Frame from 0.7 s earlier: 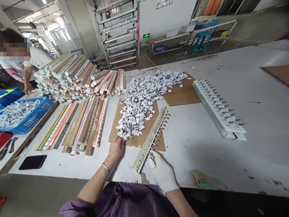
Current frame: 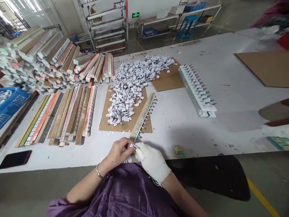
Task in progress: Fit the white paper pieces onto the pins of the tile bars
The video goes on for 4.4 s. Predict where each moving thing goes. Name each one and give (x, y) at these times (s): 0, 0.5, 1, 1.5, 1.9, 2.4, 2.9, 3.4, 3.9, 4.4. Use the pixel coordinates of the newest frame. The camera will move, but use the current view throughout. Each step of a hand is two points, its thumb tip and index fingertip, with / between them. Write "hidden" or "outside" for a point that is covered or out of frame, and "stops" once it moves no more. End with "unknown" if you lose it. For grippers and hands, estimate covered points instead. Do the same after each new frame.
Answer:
pale green slotted bar: (141, 122) (141, 122) (141, 122) (141, 117) (142, 115) (143, 112) (142, 119) stops
small white paper piece: (134, 145) (136, 153) (139, 153) (136, 141) (136, 141) hidden hidden hidden hidden hidden
small white paper piece: hidden hidden hidden hidden hidden hidden (116, 119) (127, 134) (135, 147) (139, 155)
left hand: (135, 148)/(133, 147) (135, 149)/(131, 154) (139, 150)/(139, 156) (132, 145)/(131, 135) (132, 145)/(131, 135) (133, 139)/(132, 129) (117, 121)/(118, 121) (125, 132)/(123, 137) (135, 146)/(132, 150) (139, 152)/(134, 156)
right hand: (138, 150)/(136, 151) (141, 154)/(139, 158) (142, 155)/(144, 163) (140, 144)/(140, 146) (139, 144)/(139, 146) (138, 140)/(138, 140) (138, 138)/(137, 135) (134, 140)/(131, 133) (139, 149)/(137, 150) (142, 156)/(141, 160)

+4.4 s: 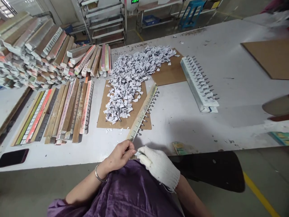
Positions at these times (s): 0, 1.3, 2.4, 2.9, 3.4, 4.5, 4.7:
small white paper piece: hidden hidden (131, 147) (134, 145) (136, 152) (133, 141) (132, 141)
left hand: (137, 150)/(132, 154) (128, 132)/(132, 132) (136, 151)/(130, 149) (136, 146)/(133, 149) (135, 147)/(134, 150) (131, 146)/(128, 138) (131, 146)/(128, 138)

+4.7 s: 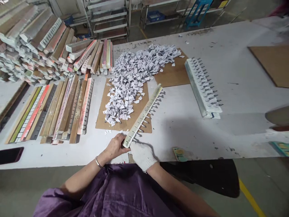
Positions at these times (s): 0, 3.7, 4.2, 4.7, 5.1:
pale green slotted bar: (143, 115) (189, 90) stops
pink slotted bar: (86, 105) (85, 110) (98, 116) (127, 135) (127, 135)
left hand: (130, 149)/(128, 140) (91, 121)/(85, 119) (95, 130)/(93, 129) (111, 135)/(111, 132) (108, 124)/(111, 126)

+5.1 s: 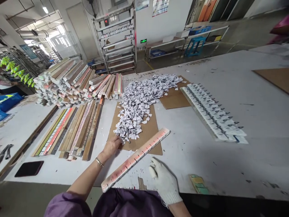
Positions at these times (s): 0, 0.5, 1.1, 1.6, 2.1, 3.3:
pink slotted bar: (136, 158) (136, 158) (136, 158) (136, 158) (138, 151) (131, 169)
small white paper piece: hidden (132, 151) (141, 165) (152, 165) (169, 146) hidden
left hand: (119, 143)/(122, 144) (129, 148)/(127, 149) (141, 166)/(136, 169) (151, 164)/(151, 167) (160, 139)/(157, 131) (145, 158)/(142, 145)
right hand: (153, 166)/(151, 158) (141, 162)/(136, 151) (145, 171)/(144, 174) (154, 167)/(156, 175) (170, 145)/(169, 149) unknown

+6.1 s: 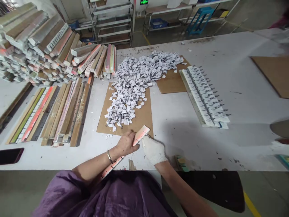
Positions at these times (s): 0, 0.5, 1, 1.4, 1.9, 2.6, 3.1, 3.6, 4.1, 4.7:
pink slotted bar: (124, 154) (120, 157) (120, 157) (120, 157) (120, 157) (122, 154) (121, 154) (121, 156) (121, 158) (119, 153)
small white paper piece: hidden hidden (133, 150) (135, 157) (138, 180) (142, 147) (140, 142) (141, 143) (141, 143) hidden
left hand: (139, 147)/(138, 138) (117, 124)/(119, 122) (134, 156)/(130, 154) (137, 160)/(136, 163) (139, 182)/(135, 176) (137, 149)/(134, 136) (134, 148)/(134, 141) (134, 149)/(134, 143) (135, 149)/(135, 141) (113, 132)/(113, 135)

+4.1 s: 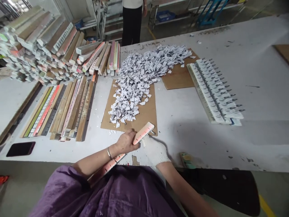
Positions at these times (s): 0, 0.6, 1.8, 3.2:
small white paper piece: hidden hidden (140, 153) (140, 138)
left hand: (139, 145)/(138, 137) (116, 127)/(117, 130) (138, 152)/(140, 154) (136, 143)/(135, 136)
right hand: (146, 141)/(144, 142) (148, 145)/(147, 140) (143, 155)/(144, 164) (140, 139)/(141, 140)

